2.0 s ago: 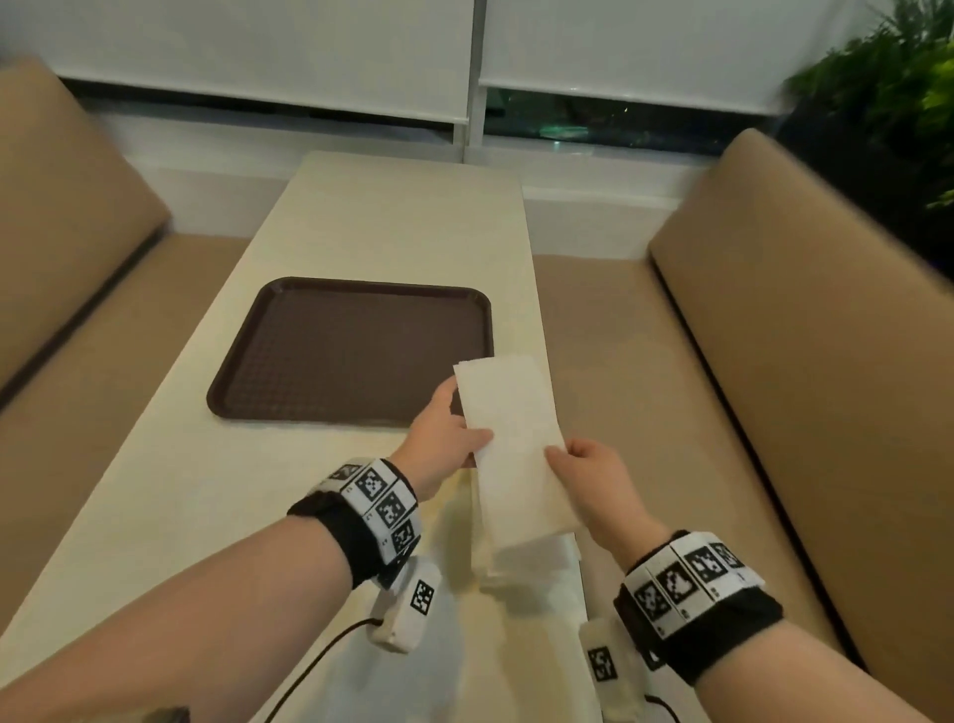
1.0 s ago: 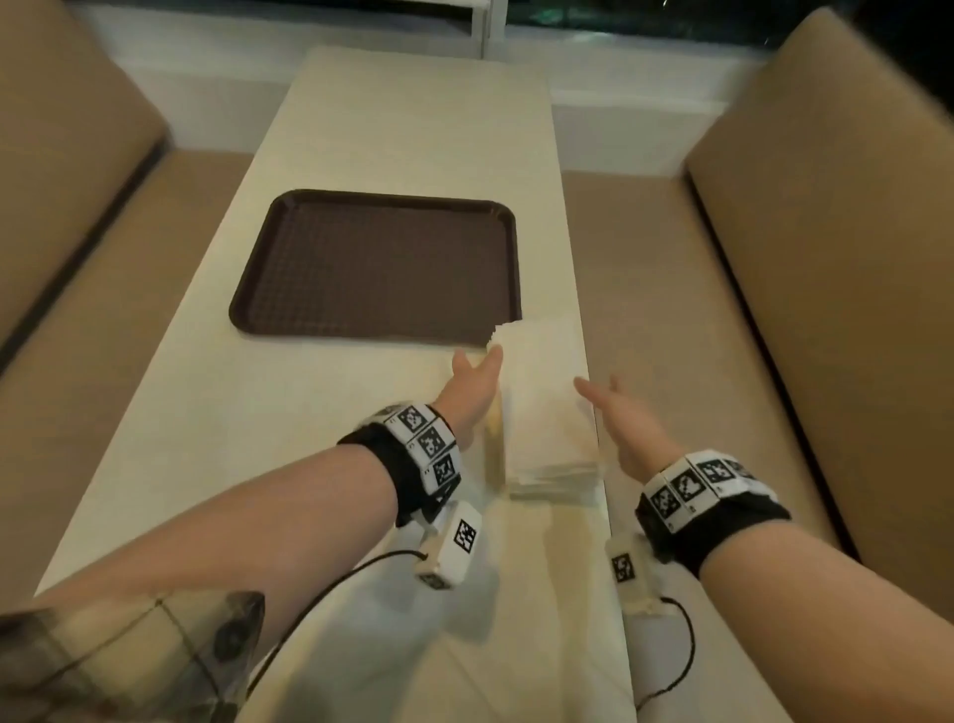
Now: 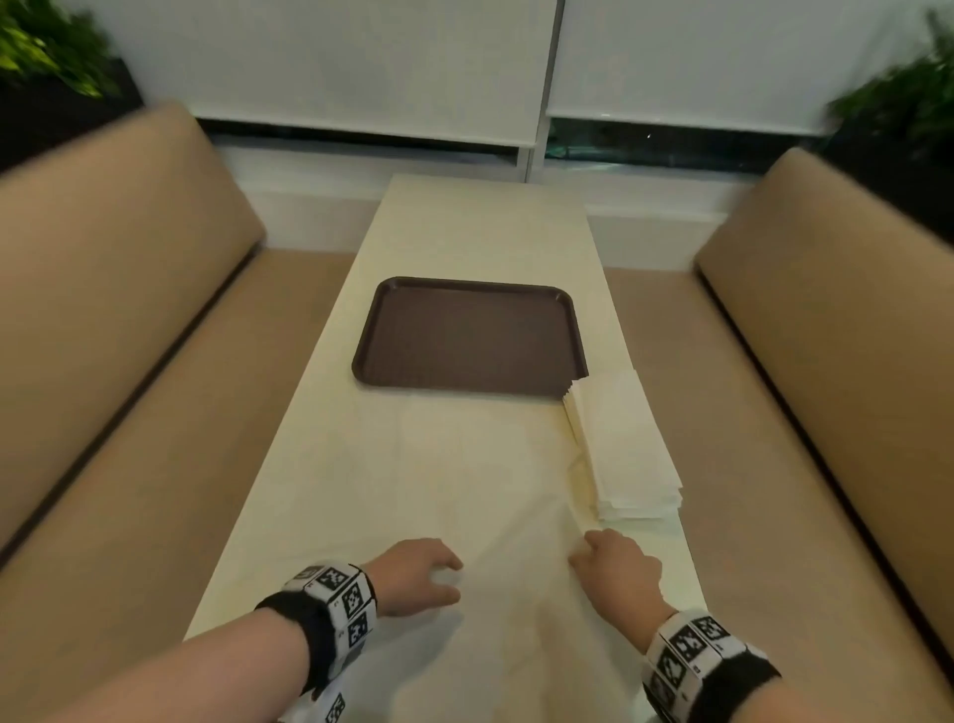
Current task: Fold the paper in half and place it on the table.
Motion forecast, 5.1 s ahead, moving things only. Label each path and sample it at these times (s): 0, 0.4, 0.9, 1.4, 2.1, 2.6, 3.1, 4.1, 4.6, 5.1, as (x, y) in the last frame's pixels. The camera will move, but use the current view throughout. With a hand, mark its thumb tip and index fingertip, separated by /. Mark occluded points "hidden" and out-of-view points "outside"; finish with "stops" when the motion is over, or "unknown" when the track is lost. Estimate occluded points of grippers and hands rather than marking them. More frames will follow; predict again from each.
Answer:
white paper sheet: (522, 589) (513, 546) (536, 555) (533, 493) (620, 499) (608, 470) (612, 480) (633, 434) (631, 423) (631, 423)
left hand: (462, 590)/(463, 559) (486, 602)/(472, 533) (500, 531)/(480, 531) (509, 486)/(496, 477) (529, 450)/(505, 381) (546, 448)/(558, 440) (583, 412)/(588, 393) (615, 418)/(586, 413) (486, 439)/(472, 422) (475, 520)/(452, 486)
right hand: (581, 553)/(591, 571) (577, 528)/(560, 496) (578, 531)/(593, 478) (560, 475)/(563, 465) (699, 472)/(693, 479) (681, 471)/(681, 480) (633, 466)/(651, 491) (633, 410)/(650, 421) (719, 417)/(718, 402) (601, 628)/(609, 597)

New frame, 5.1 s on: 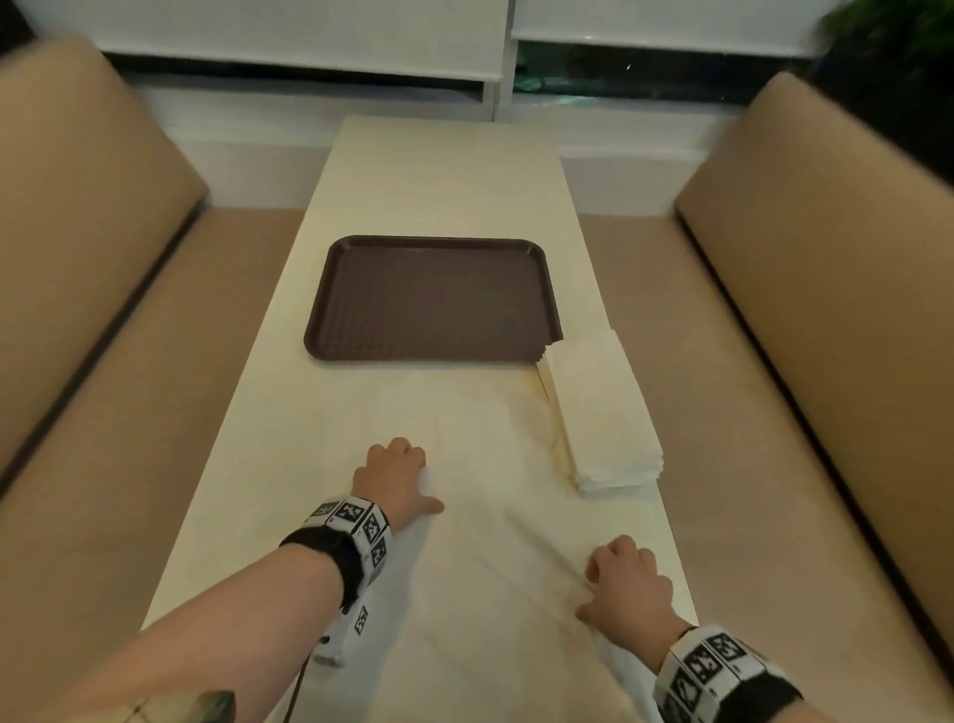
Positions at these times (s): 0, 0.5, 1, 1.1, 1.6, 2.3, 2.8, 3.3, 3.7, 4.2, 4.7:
white paper sheet: (514, 552) (513, 540) (535, 520) (560, 490) (518, 443) (493, 473) (520, 474) (556, 440) (607, 398) (602, 409) (603, 407)
left hand: (444, 499)/(420, 465) (444, 498)/(419, 461) (438, 448)/(420, 438) (425, 395)/(445, 425) (506, 371)/(516, 349) (517, 370)/(492, 353) (525, 352)/(472, 297) (532, 405)/(526, 397) (585, 375)/(563, 349) (582, 383)/(546, 357) (486, 340)/(475, 349)
right hand: (576, 602)/(585, 570) (599, 595)/(585, 575) (582, 519)/(552, 473) (602, 500)/(569, 444) (594, 402)/(652, 336) (520, 410)/(502, 381) (552, 420)/(513, 409) (594, 448)/(587, 460) (635, 394)/(639, 394) (625, 401)/(639, 391) (656, 373)/(669, 358)

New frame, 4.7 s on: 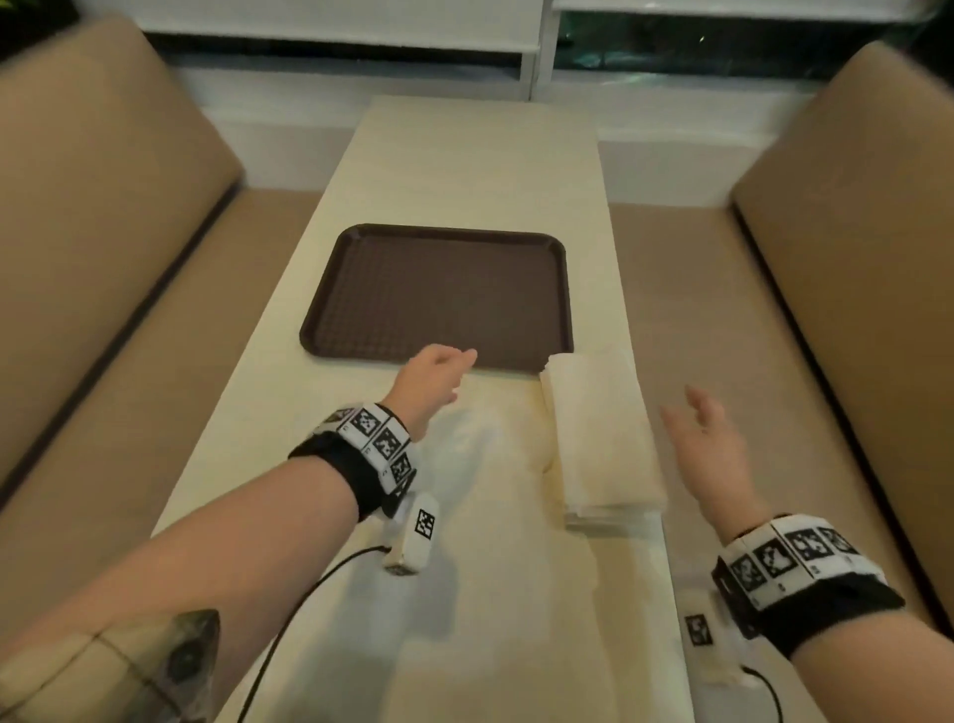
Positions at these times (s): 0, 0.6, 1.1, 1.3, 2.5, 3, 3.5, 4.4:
white paper sheet: (484, 559) (484, 559) (446, 536) (395, 533) (480, 503) (496, 502) (585, 409) (600, 434)
left hand: (473, 352)/(464, 360) (388, 533)/(384, 484) (340, 517)/(337, 478) (340, 489)/(325, 486) (477, 465)/(502, 450) (513, 440)/(483, 362) (493, 407)/(468, 348) (598, 424)/(581, 445)
right hand: (665, 403)/(685, 385) (483, 618)/(500, 533) (482, 624)/(500, 550) (483, 620)/(501, 553) (513, 469)/(517, 471) (548, 456)/(534, 451) (616, 408)/(615, 409) (622, 403)/(648, 404)

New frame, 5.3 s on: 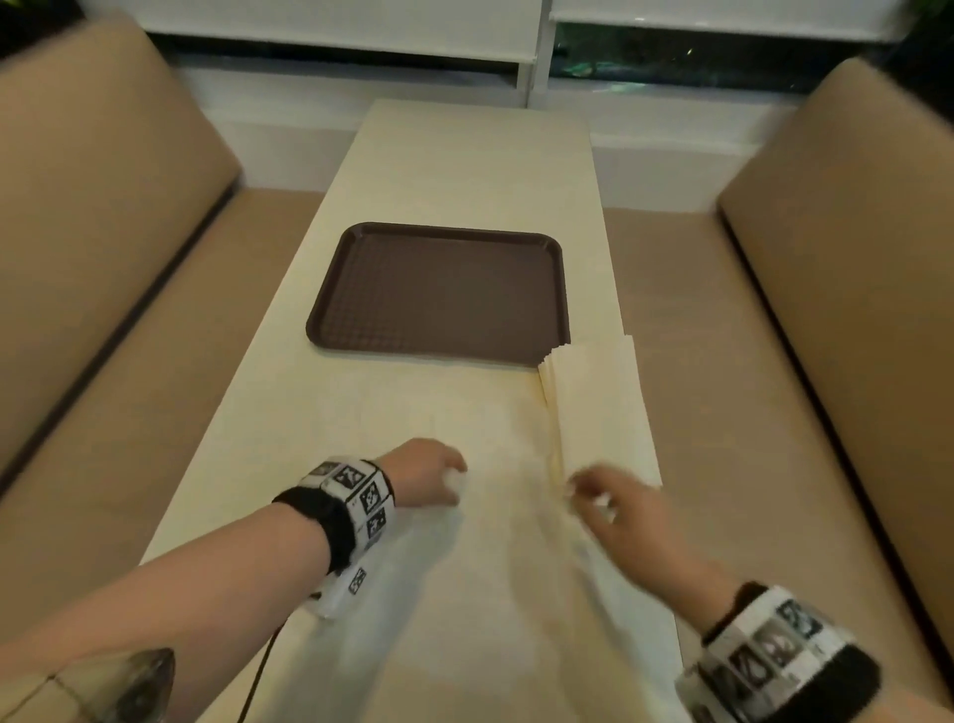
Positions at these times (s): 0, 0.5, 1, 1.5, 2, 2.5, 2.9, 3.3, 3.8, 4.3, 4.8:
white paper sheet: (499, 566) (499, 566) (469, 559) (487, 553) (502, 533) (482, 468) (476, 462) (482, 529) (475, 550) (530, 510) (614, 400)
left hand: (461, 493)/(464, 460) (448, 531)/(436, 508) (411, 549)/(425, 522) (409, 517)/(411, 515) (428, 394)/(501, 446) (411, 403)/(430, 385) (372, 440)/(401, 376) (345, 430)/(340, 454) (398, 431)/(394, 441) (516, 378)/(514, 316) (588, 383)/(577, 351)
right hand: (573, 498)/(568, 477) (505, 562)/(517, 533) (512, 570)/(513, 565) (540, 537)/(576, 555) (597, 515)/(584, 458) (575, 500)/(551, 461) (610, 462)/(584, 414) (611, 494)/(631, 482) (666, 531)/(631, 511) (564, 440)/(576, 467) (643, 363)/(644, 363)

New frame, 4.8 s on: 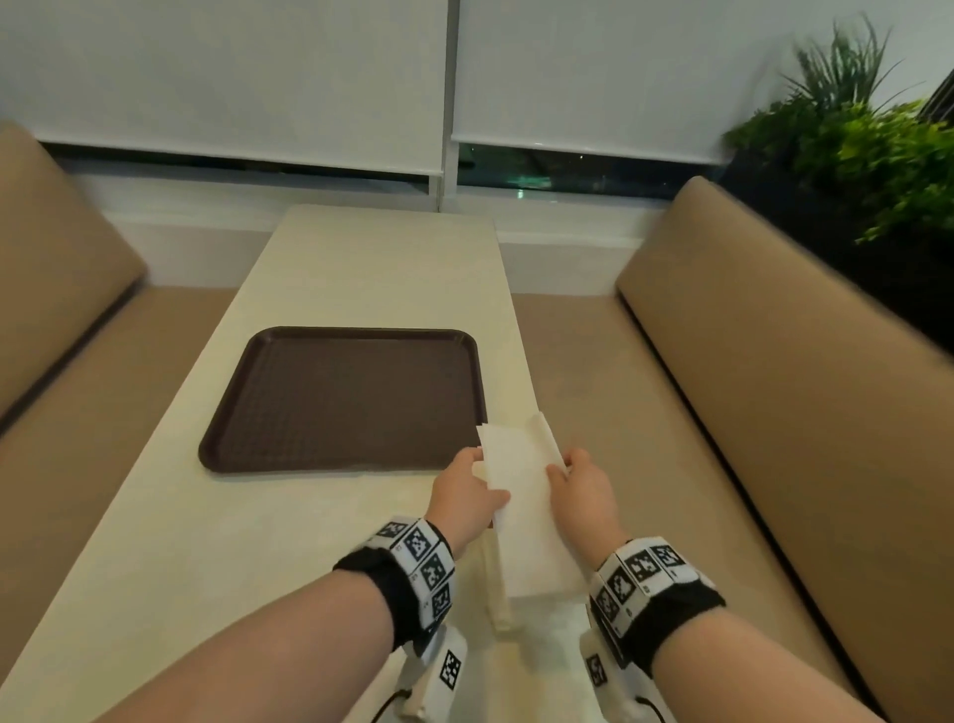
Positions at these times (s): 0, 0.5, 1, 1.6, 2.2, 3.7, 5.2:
white paper sheet: (529, 510) (521, 522) (519, 520) (515, 533) (515, 533) (515, 533) hidden
white paper sheet: hidden hidden hidden (404, 714) (404, 714) (322, 527) (460, 590)
left hand: (504, 492)/(492, 457) (502, 495)/(469, 463) (516, 494)/(462, 465) (399, 549)/(398, 528) outside/(317, 697) (227, 466)/(233, 479) (432, 561)/(412, 501)
right hand: (556, 464)/(558, 462) (521, 508)/(536, 475) (525, 499)/(556, 460) (555, 486)/(568, 443) outside (359, 516)/(431, 429) (480, 568)/(473, 581)

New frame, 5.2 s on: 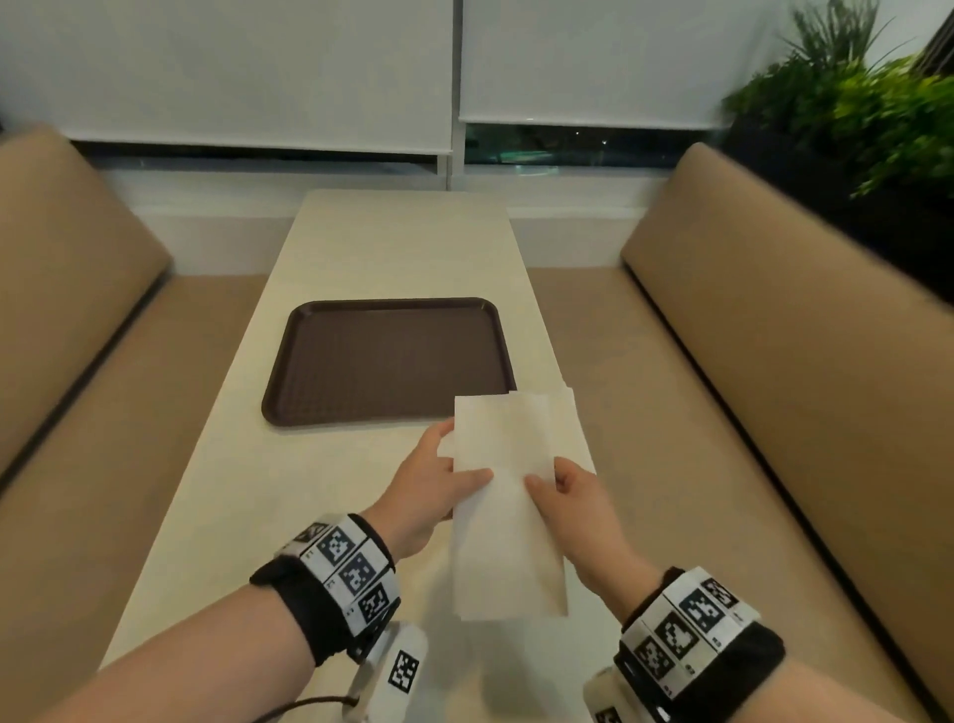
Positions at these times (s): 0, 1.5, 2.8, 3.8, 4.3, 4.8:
white paper sheet: (507, 505) (555, 453) (544, 460) stops
white paper sheet: hidden hidden (437, 660) (444, 495) (399, 486) (401, 475)
left hand: (489, 469)/(467, 425) (551, 441)/(499, 441) (394, 639)/(399, 605) (419, 458)/(422, 417) (452, 413)/(468, 397) (418, 375)/(410, 377)
right hand: (529, 474)/(523, 485) (563, 426)/(577, 430) (517, 708)/(509, 683) outside/(436, 709) (438, 432)/(431, 427) (452, 490)/(470, 522)

